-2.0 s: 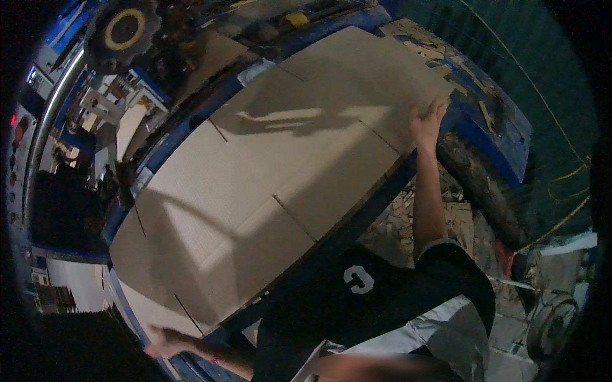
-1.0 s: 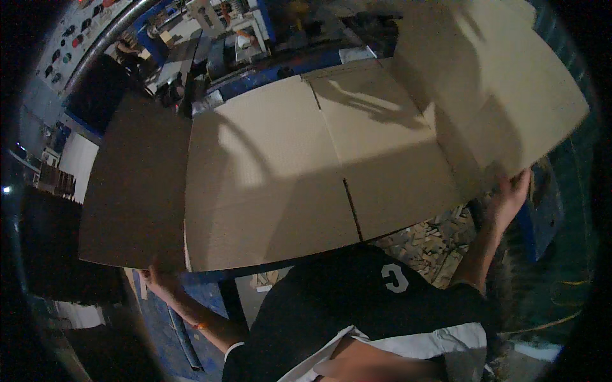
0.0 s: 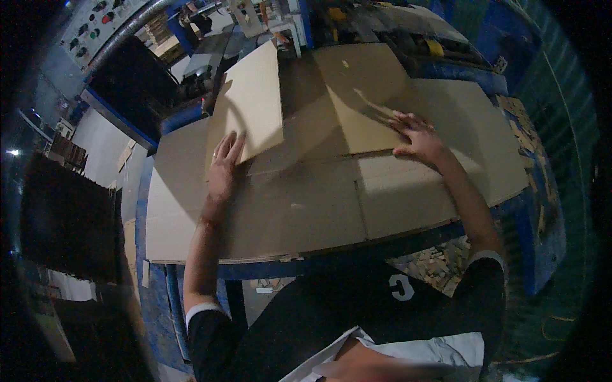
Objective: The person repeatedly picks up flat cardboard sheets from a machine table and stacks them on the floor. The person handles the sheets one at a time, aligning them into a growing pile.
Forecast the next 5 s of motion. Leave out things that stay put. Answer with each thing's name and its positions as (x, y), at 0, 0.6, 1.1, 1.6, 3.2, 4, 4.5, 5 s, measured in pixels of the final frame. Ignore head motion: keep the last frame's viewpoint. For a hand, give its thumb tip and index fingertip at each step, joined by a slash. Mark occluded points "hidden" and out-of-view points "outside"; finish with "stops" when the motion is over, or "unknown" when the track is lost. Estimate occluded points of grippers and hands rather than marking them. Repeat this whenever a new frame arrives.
brown cardboard box blank: (306, 107) (305, 51) hidden hidden hidden hidden hidden hidden
brown cardboard box blank: (330, 196) (330, 196) (303, 171) (321, 172) (325, 80) hidden hidden hidden
brown cardboard box blank: hidden hidden hidden hidden (344, 166) (330, 159) (329, 169) (331, 174)
left hand: (249, 162)/(244, 135) (205, 172)/(171, 170) (181, 233)/(159, 249) (164, 244)/(161, 238) (232, 149)/(219, 120) (137, 234)/(122, 229) (144, 229)/(138, 220) (260, 250)/(268, 231)
right hand: (396, 153)/(394, 123) (438, 141)/(446, 122) (507, 164)/(514, 160) (516, 203)/(529, 189) (395, 119)/(402, 103) (518, 152)/(532, 156) (534, 170)/(536, 158) (416, 240)/(407, 236)

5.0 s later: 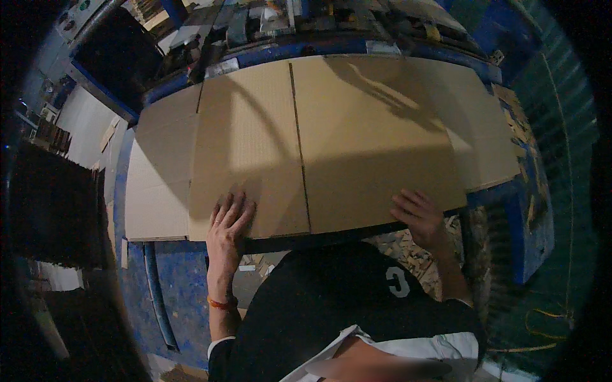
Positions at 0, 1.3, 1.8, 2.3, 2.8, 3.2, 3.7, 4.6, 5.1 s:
brown cardboard box blank: (320, 143) (315, 33) hidden hidden hidden hidden hidden hidden hidden
brown cardboard box blank: (163, 172) (163, 172) (328, 128) (328, 145) (320, 141) (305, 95) (310, 42) hidden hidden
brown cardboard box blank: hidden hidden hidden hidden (161, 166) (161, 166) (161, 166) (318, 142) (322, 132)
left hand: (245, 223)/(253, 203) (178, 125)/(150, 118) (131, 209)/(123, 218) (149, 228)/(144, 219) (239, 212)/(248, 193) (213, 154)/(221, 133) (215, 107)/(198, 80) (144, 201)/(133, 206) (121, 211)/(124, 217)
right hand: (406, 216)/(398, 211) (416, 109)/(423, 95) (491, 160)/(498, 162) (502, 192)/(514, 182) (414, 209)/(403, 200) (404, 150)/(399, 124) (378, 93)/(382, 72) (499, 141)/(504, 143) (517, 119)/(523, 117)

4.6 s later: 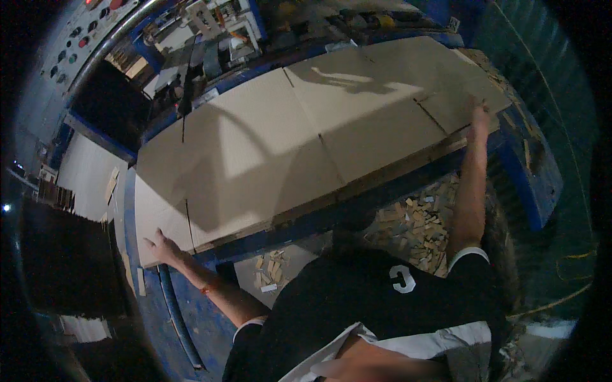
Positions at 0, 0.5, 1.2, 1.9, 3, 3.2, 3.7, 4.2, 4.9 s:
brown cardboard box blank: (296, 138) (297, 128) (306, 147) (276, 101) hidden hidden hidden hidden hidden
brown cardboard box blank: hidden (319, 190) (319, 190) (319, 190) (319, 190) (299, 133) (307, 143) (304, 142) (272, 83)
left hand: (156, 229)/(146, 237) (135, 243)/(139, 250) (255, 229)/(262, 210) (224, 172)/(227, 148) (137, 216)/(129, 212) (125, 231)/(116, 248) (166, 236)/(163, 228) (236, 222)/(238, 195) (222, 131)/(207, 109)
right hand: (470, 98)/(477, 99) (479, 70)/(486, 67) (400, 203)/(390, 187) (365, 125)/(349, 118) (470, 110)/(479, 105) (489, 91)/(495, 85) (448, 148)/(444, 133) (389, 183)/(378, 166) (337, 99)/(335, 86)

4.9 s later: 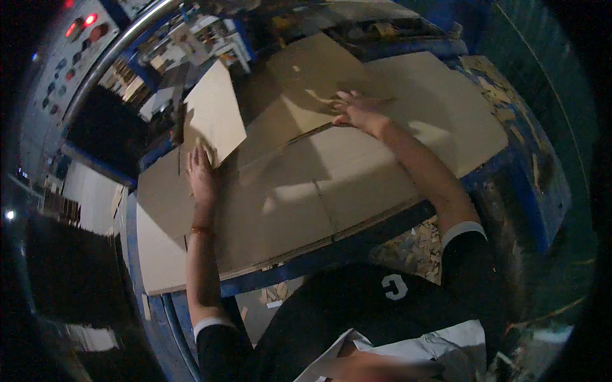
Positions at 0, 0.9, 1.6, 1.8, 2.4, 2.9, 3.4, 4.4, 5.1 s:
brown cardboard box blank: (268, 105) (268, 53) hidden hidden hidden hidden hidden hidden hidden
brown cardboard box blank: (306, 181) (300, 161) (294, 170) (296, 179) (300, 185) (272, 135) (261, 75) hidden hidden
brown cardboard box blank: hidden hidden hidden hidden (161, 230) (161, 230) (161, 230) (297, 168) (300, 186)
left hand: (217, 161)/(200, 140) (154, 257)/(153, 267) (139, 257)/(133, 247) (156, 270)/(153, 260) (244, 271)/(250, 250) (216, 215)/(210, 190) (183, 185)/(159, 177) (139, 265)/(139, 259) (244, 270)/(249, 247)
right hand: (336, 122)/(334, 107) (456, 145)/(476, 139) (494, 124)/(500, 113) (445, 188)/(452, 164) (404, 230)/(392, 224) (377, 173)/(367, 141) (391, 112)/(399, 92) (498, 127)/(508, 114) (397, 223)/(385, 214)

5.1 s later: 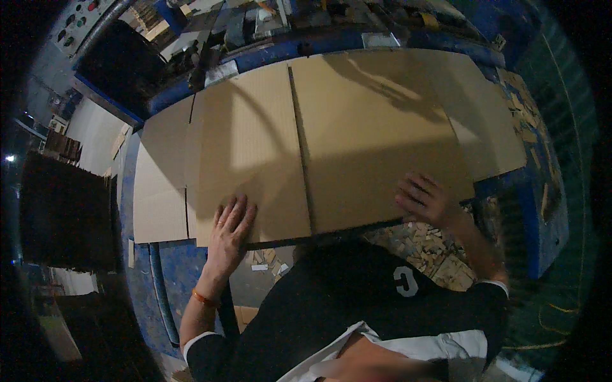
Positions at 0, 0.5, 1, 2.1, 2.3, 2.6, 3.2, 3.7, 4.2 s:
brown cardboard box blank: (320, 148) (297, 72) (302, 33) hidden hidden hidden hidden hidden hidden
brown cardboard box blank: (164, 172) (164, 172) (164, 172) (322, 135) (321, 145) (319, 152) (320, 149) (320, 142) (316, 138)
left hand: (242, 227)/(253, 203) (229, 122)/(232, 98) (211, 118)/(188, 102) (133, 207)/(132, 206) (147, 221)/(143, 212) (252, 234)/(268, 215) (197, 170)/(194, 160) (200, 133)/(199, 143) (232, 183)/(211, 150)
right hand: (407, 209)/(399, 197) (371, 110)/(362, 96) (378, 85)/(380, 65) (546, 102)/(552, 92) (476, 179)/(487, 158) (403, 228)/(394, 214) (451, 112)/(449, 113) (439, 103)/(442, 106) (437, 166)/(442, 134)

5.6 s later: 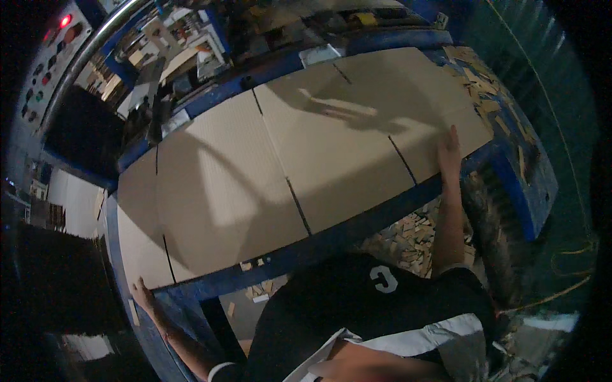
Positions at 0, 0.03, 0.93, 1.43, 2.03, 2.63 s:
brown cardboard box blank: (282, 162) (280, 164) (265, 190) (264, 183) (242, 115) (196, 61)
left hand: (142, 280)/(134, 280) (139, 279)/(131, 279) (150, 291)/(142, 281) (239, 275)/(242, 258) (202, 193)/(202, 171) (208, 263)/(198, 232)
right hand: (436, 142)/(455, 129) (437, 139)/(455, 127) (432, 196)/(437, 179) (388, 223)/(375, 206) (367, 127)/(358, 109) (272, 103)/(253, 81)

